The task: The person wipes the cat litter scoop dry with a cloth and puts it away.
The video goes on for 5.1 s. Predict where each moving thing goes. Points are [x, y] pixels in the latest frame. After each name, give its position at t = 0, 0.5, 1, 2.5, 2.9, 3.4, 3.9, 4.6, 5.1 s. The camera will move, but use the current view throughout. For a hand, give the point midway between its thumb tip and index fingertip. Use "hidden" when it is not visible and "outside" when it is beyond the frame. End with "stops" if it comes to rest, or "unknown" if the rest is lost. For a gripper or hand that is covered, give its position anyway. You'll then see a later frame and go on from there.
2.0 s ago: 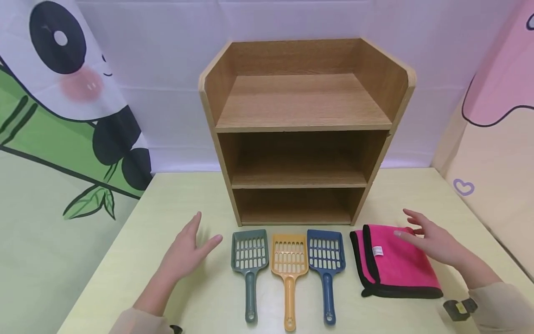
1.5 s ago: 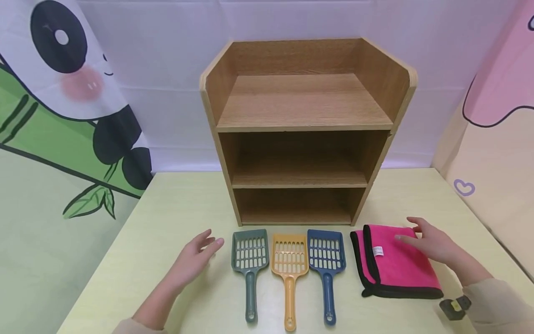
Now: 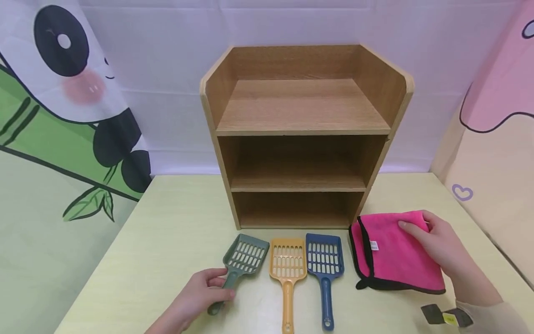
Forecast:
green litter scoop: [240, 265] [230, 262] [230, 252] [302, 230] [300, 227] [300, 227] [297, 228] [303, 250] [310, 253]
pink cloth with black trim: [395, 251] [388, 236] [378, 229] [353, 227] [336, 221] [333, 225] [331, 222] [312, 229] [318, 232]
left hand: [224, 280] [206, 271] [203, 260] [264, 234] [268, 233] [271, 233] [268, 235] [275, 249] [281, 251]
right hand: [392, 223] [389, 208] [377, 200] [347, 207] [315, 216] [318, 211] [317, 207] [295, 226] [304, 231]

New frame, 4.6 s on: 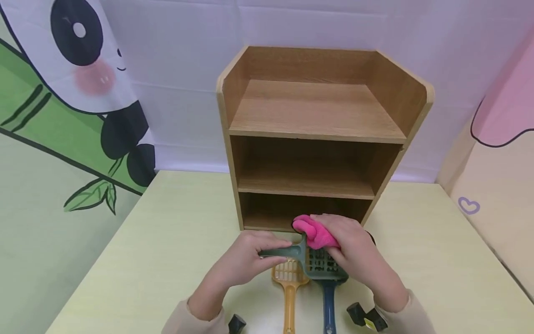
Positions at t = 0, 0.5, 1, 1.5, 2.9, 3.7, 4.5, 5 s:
green litter scoop: [310, 255] [317, 259] [313, 248] [312, 239] [320, 220] [326, 223] [322, 228] [315, 245]
pink cloth with black trim: [321, 235] [326, 237] [334, 229] [342, 226] [338, 230] [338, 230] [369, 220] [360, 230]
left hand: [282, 253] [288, 255] [282, 248] [280, 242] [299, 243] [304, 249] [287, 243] [276, 251]
right hand: [303, 230] [311, 235] [323, 226] [331, 214] [335, 209] [336, 209] [370, 195] unknown

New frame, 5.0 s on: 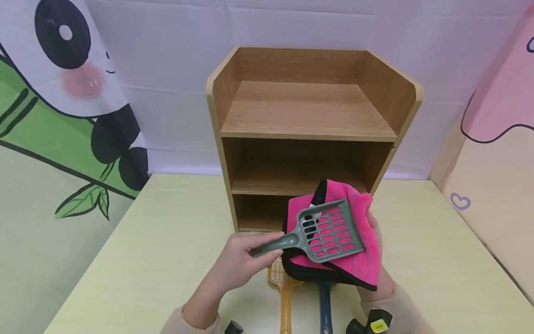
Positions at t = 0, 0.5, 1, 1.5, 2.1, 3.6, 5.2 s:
green litter scoop: [313, 237] [310, 233] [306, 230] [306, 222] [297, 227] [309, 231] [315, 229]
pink cloth with black trim: [356, 219] [347, 230] [347, 222] [356, 217] [321, 216] [332, 210] [357, 228]
left hand: [274, 245] [274, 239] [275, 236] [274, 231] [277, 233] [286, 237] [281, 236]

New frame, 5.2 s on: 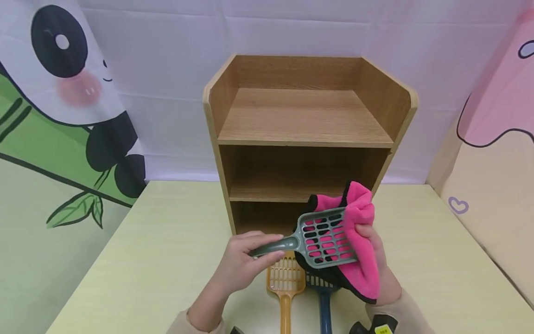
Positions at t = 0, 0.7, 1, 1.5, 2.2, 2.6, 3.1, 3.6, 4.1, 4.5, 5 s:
green litter scoop: [310, 240] [307, 237] [306, 237] [305, 239] [306, 236] [305, 237] [304, 234] [300, 237] [302, 242] [304, 239] [306, 226]
pink cloth with black trim: [353, 239] [348, 229] [351, 227] [344, 234] [347, 226] [342, 232] [348, 224] [333, 227] [323, 226] [336, 220] [338, 218]
left hand: [276, 247] [276, 244] [275, 243] [276, 245] [278, 244] [276, 243] [276, 242] [272, 245] [279, 249] [279, 248] [282, 237]
right hand: [336, 221] [331, 209] [338, 207] [323, 222] [334, 208] [323, 218] [338, 203] [324, 220] [303, 232] [317, 227] [318, 221]

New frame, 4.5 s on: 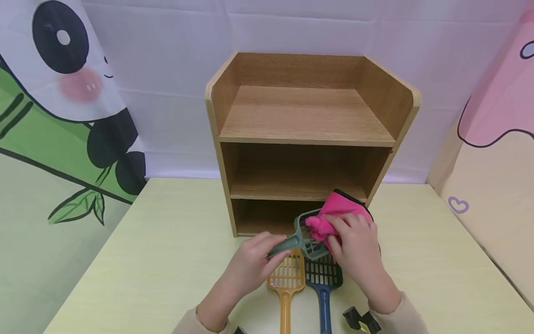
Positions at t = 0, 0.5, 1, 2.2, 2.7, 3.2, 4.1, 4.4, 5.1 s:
green litter scoop: [305, 237] [308, 223] [315, 216] [320, 222] [315, 222] [287, 204] [255, 126] [251, 119] [256, 116]
pink cloth with black trim: [337, 218] [339, 216] [355, 215] [358, 211] [362, 209] [361, 208] [368, 206] stops
left hand: [281, 245] [283, 234] [289, 234] [297, 241] [287, 238] [253, 221] [228, 146] [234, 137] [242, 148]
right hand: [317, 225] [319, 219] [349, 198] [347, 202] [354, 199] stops

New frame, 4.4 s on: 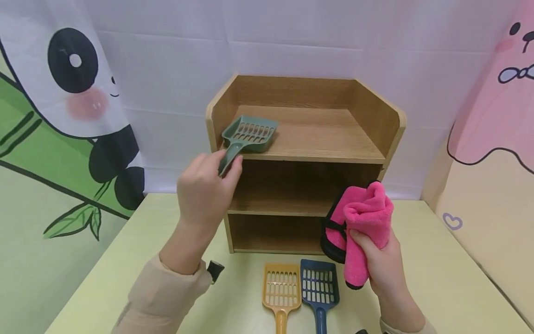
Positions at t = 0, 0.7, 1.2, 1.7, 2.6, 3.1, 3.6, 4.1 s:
green litter scoop: [244, 139] [248, 137] [248, 131] [248, 126] stops
left hand: [228, 156] [234, 167] [236, 157] [236, 149] [237, 143] [236, 145] [231, 164] [237, 199]

